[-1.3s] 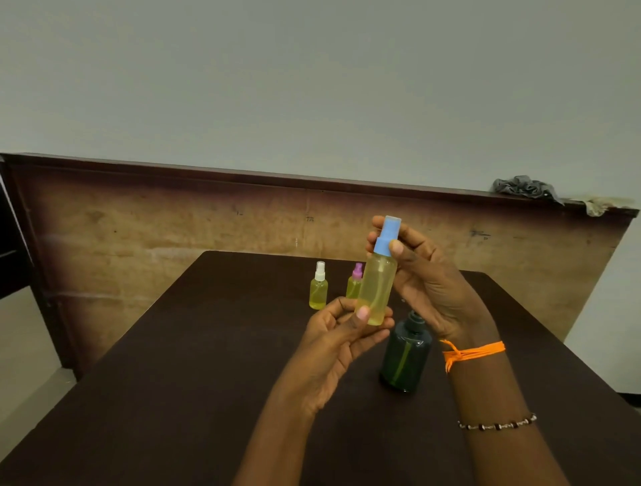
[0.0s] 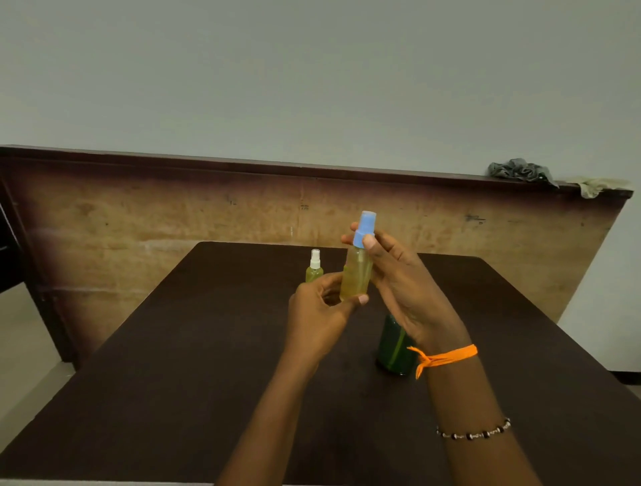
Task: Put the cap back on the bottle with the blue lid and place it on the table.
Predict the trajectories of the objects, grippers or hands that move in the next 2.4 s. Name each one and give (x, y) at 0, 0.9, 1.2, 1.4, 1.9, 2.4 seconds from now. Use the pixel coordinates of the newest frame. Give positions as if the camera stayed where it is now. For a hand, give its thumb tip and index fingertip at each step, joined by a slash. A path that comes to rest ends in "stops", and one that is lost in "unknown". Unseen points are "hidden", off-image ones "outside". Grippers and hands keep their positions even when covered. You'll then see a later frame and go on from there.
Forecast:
small spray bottle with blue lid: (359, 261) (276, 279) (275, 271) stops
left hand: (366, 295)/(359, 270) (256, 306)/(262, 290) (253, 303)/(258, 287) (253, 302)/(258, 287) (319, 321)/(328, 306) (390, 350)/(387, 314)
right hand: (362, 243)/(350, 231) (271, 289)/(278, 277) (270, 283)/(278, 271) (268, 287)/(280, 271) (334, 330)/(336, 312) (401, 355)/(426, 319)

